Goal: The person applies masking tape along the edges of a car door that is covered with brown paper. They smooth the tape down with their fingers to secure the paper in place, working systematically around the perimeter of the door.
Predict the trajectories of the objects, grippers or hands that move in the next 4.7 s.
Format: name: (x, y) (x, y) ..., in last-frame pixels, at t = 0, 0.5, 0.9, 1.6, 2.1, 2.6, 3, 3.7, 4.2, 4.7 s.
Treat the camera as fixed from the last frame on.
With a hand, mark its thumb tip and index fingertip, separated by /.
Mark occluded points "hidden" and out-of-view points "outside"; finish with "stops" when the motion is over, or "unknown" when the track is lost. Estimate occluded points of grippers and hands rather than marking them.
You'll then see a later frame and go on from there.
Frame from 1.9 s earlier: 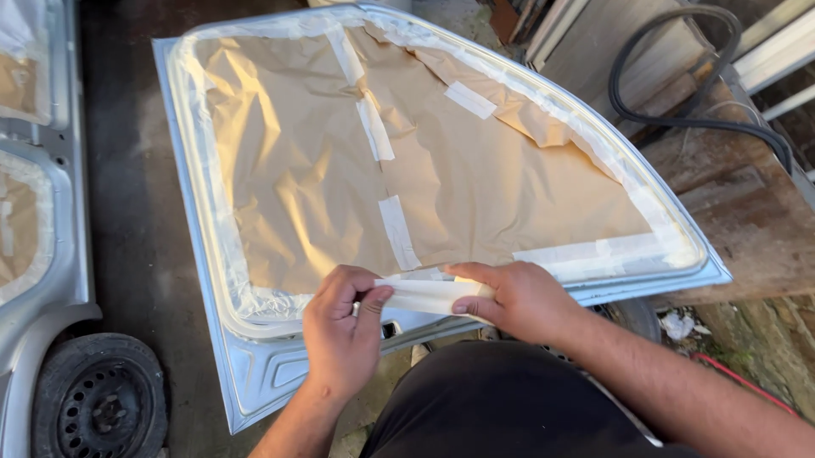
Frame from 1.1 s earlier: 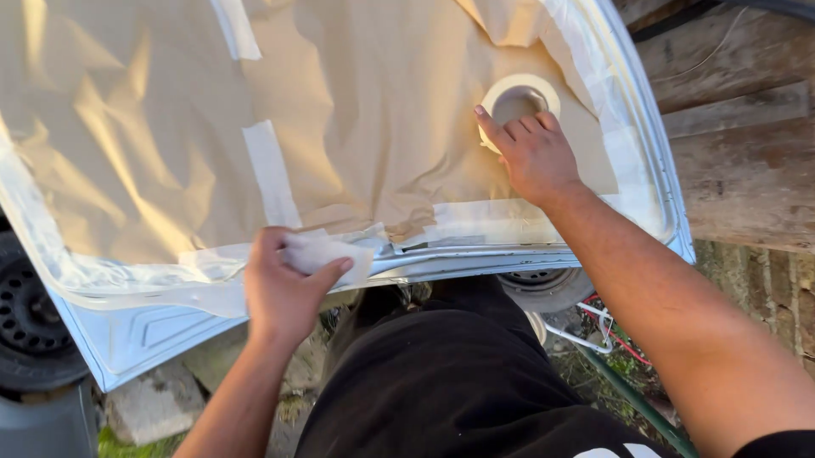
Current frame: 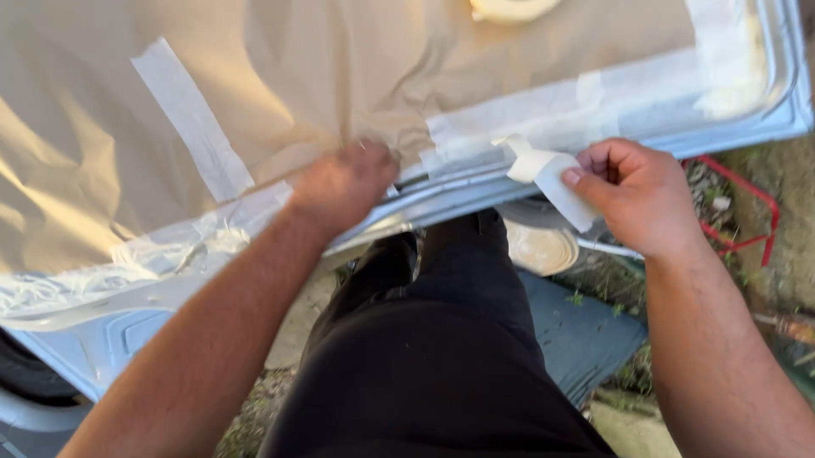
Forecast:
torn strip of masking tape: (550, 179) (534, 202) (498, 182) (403, 166) (413, 170) (404, 175) (405, 180) (384, 191) (382, 199) (380, 190)
left hand: (380, 174)/(387, 163) (385, 177)/(387, 162) (386, 161)/(385, 168) (386, 174)/(376, 151) (409, 203)/(385, 159) (385, 185)/(375, 199) (380, 209)/(381, 199) (362, 212)/(364, 201) (363, 212)/(362, 203) (362, 175)/(370, 167)
right hand: (575, 176)/(578, 174) (555, 200)/(558, 197) (521, 178)/(528, 172) (431, 169)/(415, 156) (427, 163)/(421, 148) (429, 176)/(412, 165) (427, 179)/(410, 167) (419, 194)/(407, 186) (415, 233)/(395, 200) (400, 205)/(388, 197)

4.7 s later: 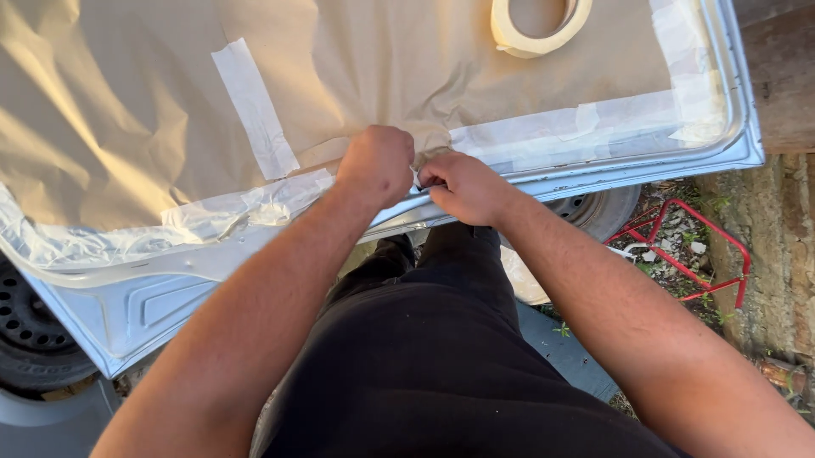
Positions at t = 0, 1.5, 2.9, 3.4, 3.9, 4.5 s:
roll of cream masking tape: (541, 13) (541, 13) (541, 13) (541, 13) (377, 228) (383, 259)
left hand: (400, 169)/(405, 164) (393, 173)/(402, 162) (410, 165)/(412, 172) (386, 151)/(389, 142) (362, 207)/(354, 176) (333, 272)/(329, 280)
right hand: (433, 196)/(422, 189) (413, 181)/(429, 189) (449, 191)/(441, 184) (519, 96)/(511, 64) (399, 235)/(402, 206) (383, 290)/(369, 228)

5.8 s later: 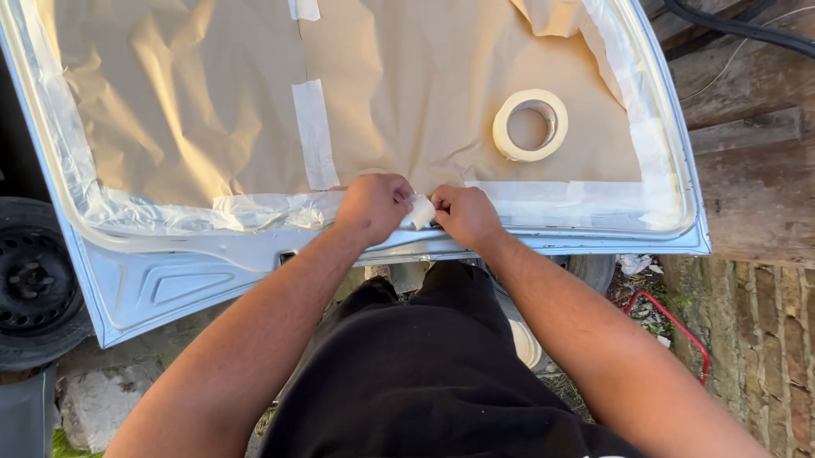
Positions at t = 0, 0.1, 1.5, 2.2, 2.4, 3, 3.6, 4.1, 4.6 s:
torn strip of masking tape: (420, 212) (425, 212) (430, 198) stops
left hand: (406, 209)/(407, 200) (411, 212)/(414, 205) (410, 202)/(423, 202) (415, 205)/(424, 199) (410, 206)/(424, 173) (411, 222)/(413, 224) (405, 225)/(415, 228) (405, 224)/(413, 224) (397, 231)/(406, 227)
right hand: (438, 216)/(438, 210) (443, 213)/(442, 207) (426, 213)/(439, 204) (424, 215)/(438, 203) (427, 218)/(439, 202) (429, 223)/(437, 204) (433, 224)/(437, 208) (447, 215)/(455, 207) (417, 234)/(425, 229)

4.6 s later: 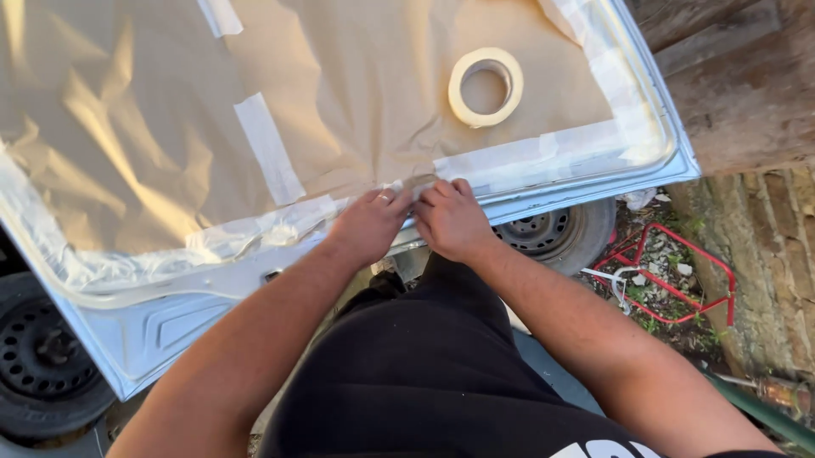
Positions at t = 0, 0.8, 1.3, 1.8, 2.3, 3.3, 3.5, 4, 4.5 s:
roll of cream masking tape: (485, 88) (485, 88) (496, 66) (510, 158) (518, 150) (519, 72) stops
torn strip of masking tape: hidden hidden hidden hidden (469, 168) (447, 179) (451, 178) (444, 183) (444, 191)
left hand: (393, 222)/(401, 216) (398, 236)/(406, 181) (394, 235)/(393, 187) (466, 182)/(452, 158) (465, 162)/(458, 169) (433, 188)/(421, 191) (439, 188)/(426, 191) (433, 193)/(410, 188) (431, 183)/(427, 181)
right hand: (413, 222)/(421, 214) (399, 244)/(420, 189) (505, 95)/(507, 84) (489, 201)/(496, 179) (506, 185)/(487, 117) (500, 134)/(488, 112) (489, 175)/(482, 165) (474, 217)/(455, 188) (478, 227)/(457, 187)

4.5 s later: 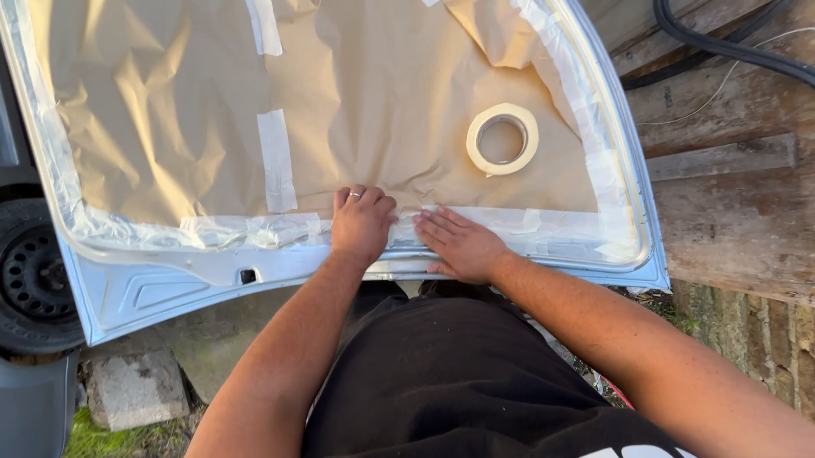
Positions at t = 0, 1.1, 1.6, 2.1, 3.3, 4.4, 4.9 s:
roll of cream masking tape: (502, 139) (502, 139) (513, 197) (524, 255) (405, 233) (493, 143) (493, 143)
torn strip of masking tape: hidden hidden hidden hidden (344, 270) (421, 224) (425, 227)
left hand: (395, 215)/(391, 212) (417, 274)/(420, 269) unknown
right hand: (427, 270)/(418, 225) (511, 186)/(523, 167) unknown

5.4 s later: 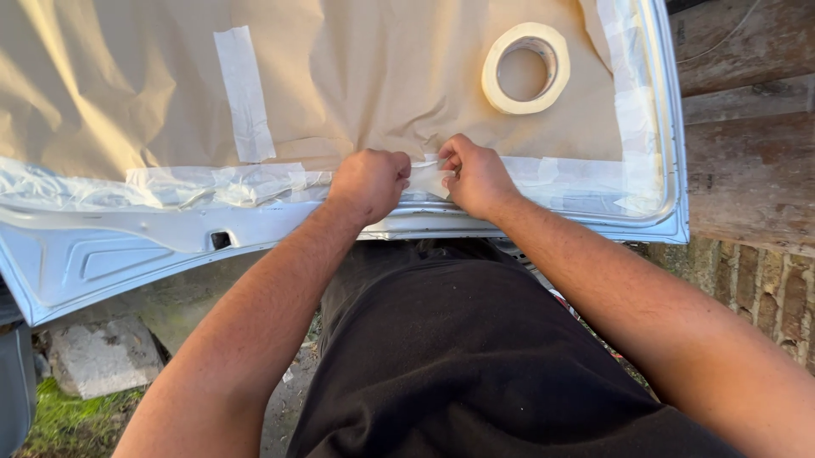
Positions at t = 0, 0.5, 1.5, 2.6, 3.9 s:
left hand: (400, 183)/(399, 181) (395, 191)/(397, 177) (390, 179)/(404, 177) (389, 204)/(389, 203) (412, 240)/(426, 197)
right hand: (448, 182)/(446, 159) (443, 190)/(448, 172) (441, 198)/(440, 176) (456, 204)/(462, 195) (476, 230)/(491, 201)

